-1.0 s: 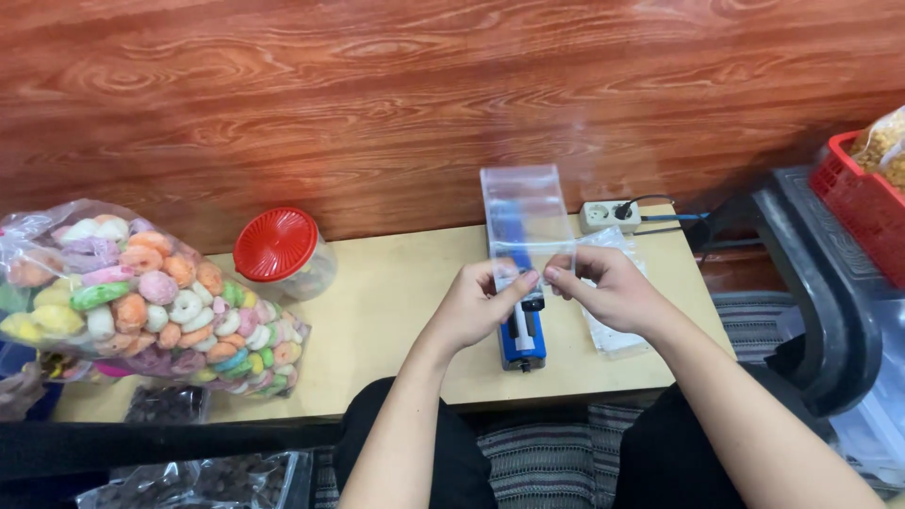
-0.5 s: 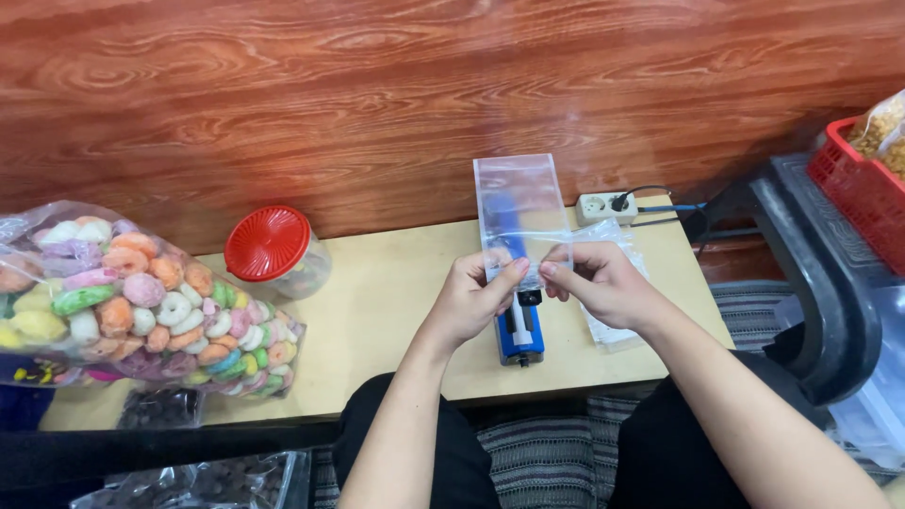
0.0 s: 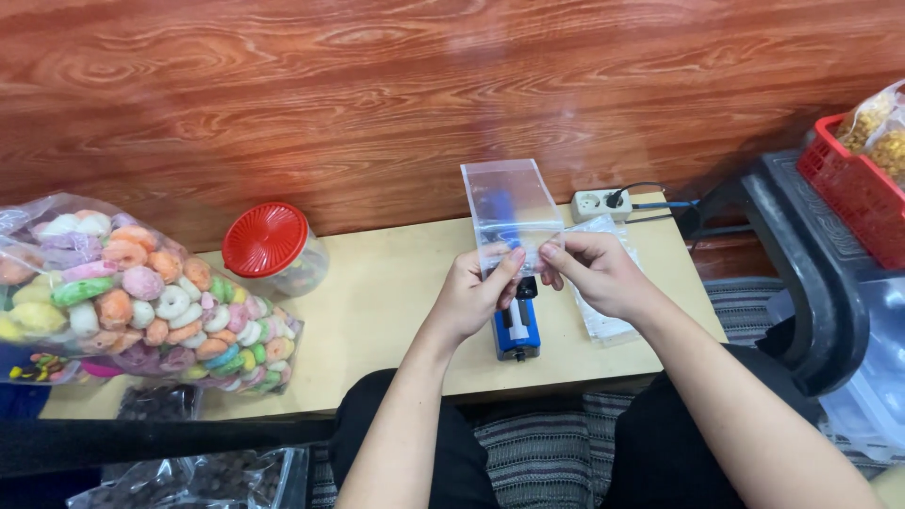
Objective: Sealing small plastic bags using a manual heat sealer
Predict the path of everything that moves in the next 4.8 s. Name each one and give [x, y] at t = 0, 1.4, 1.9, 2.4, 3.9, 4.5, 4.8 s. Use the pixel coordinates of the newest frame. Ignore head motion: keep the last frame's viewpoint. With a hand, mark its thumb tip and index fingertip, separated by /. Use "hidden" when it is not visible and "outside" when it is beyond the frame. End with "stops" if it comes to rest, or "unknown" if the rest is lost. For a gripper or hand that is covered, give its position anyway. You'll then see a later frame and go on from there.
small clear plastic zip bag: [512, 215] [504, 215] [517, 217] [549, 213] [541, 215] [580, 216] [587, 237]
left hand: [526, 248]/[519, 285] [527, 258]/[529, 259] [525, 261]/[517, 282] [526, 259]/[521, 268] [507, 255]/[506, 239] [513, 243]/[509, 236] [521, 236]/[521, 220]
right hand: [540, 248]/[541, 276] [539, 257]/[534, 273] [562, 231]/[546, 241] [563, 223]/[559, 226] [578, 207]/[575, 219] [586, 221]/[641, 172] [591, 245]/[597, 198]

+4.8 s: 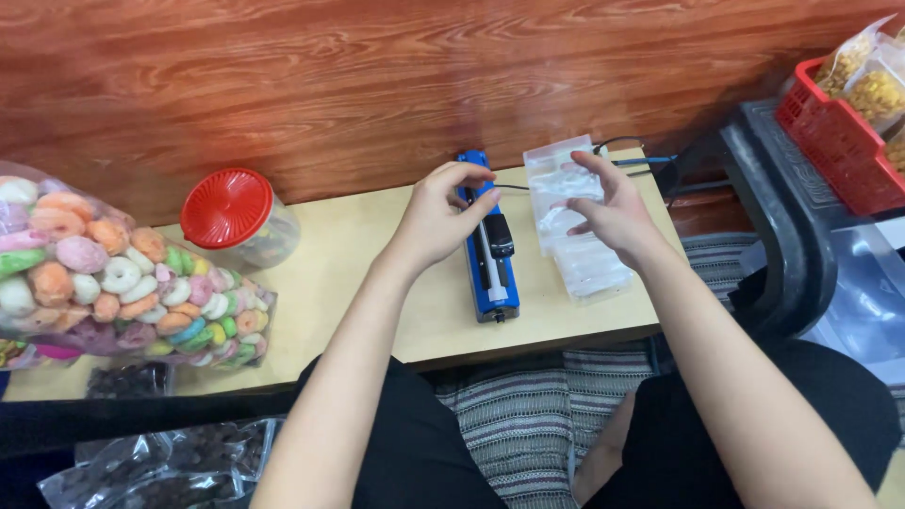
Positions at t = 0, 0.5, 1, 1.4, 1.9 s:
small clear plastic zip bag: [564, 194] [535, 255] stops
left hand: [495, 193]/[495, 176] [495, 243]/[489, 202] [500, 249]/[498, 208] [492, 222]/[497, 202] [461, 190]/[476, 182]
right hand: [569, 202]/[574, 153] [522, 250]/[524, 207] [514, 253]/[521, 210] [516, 256]/[521, 213] [521, 256]/[528, 214]

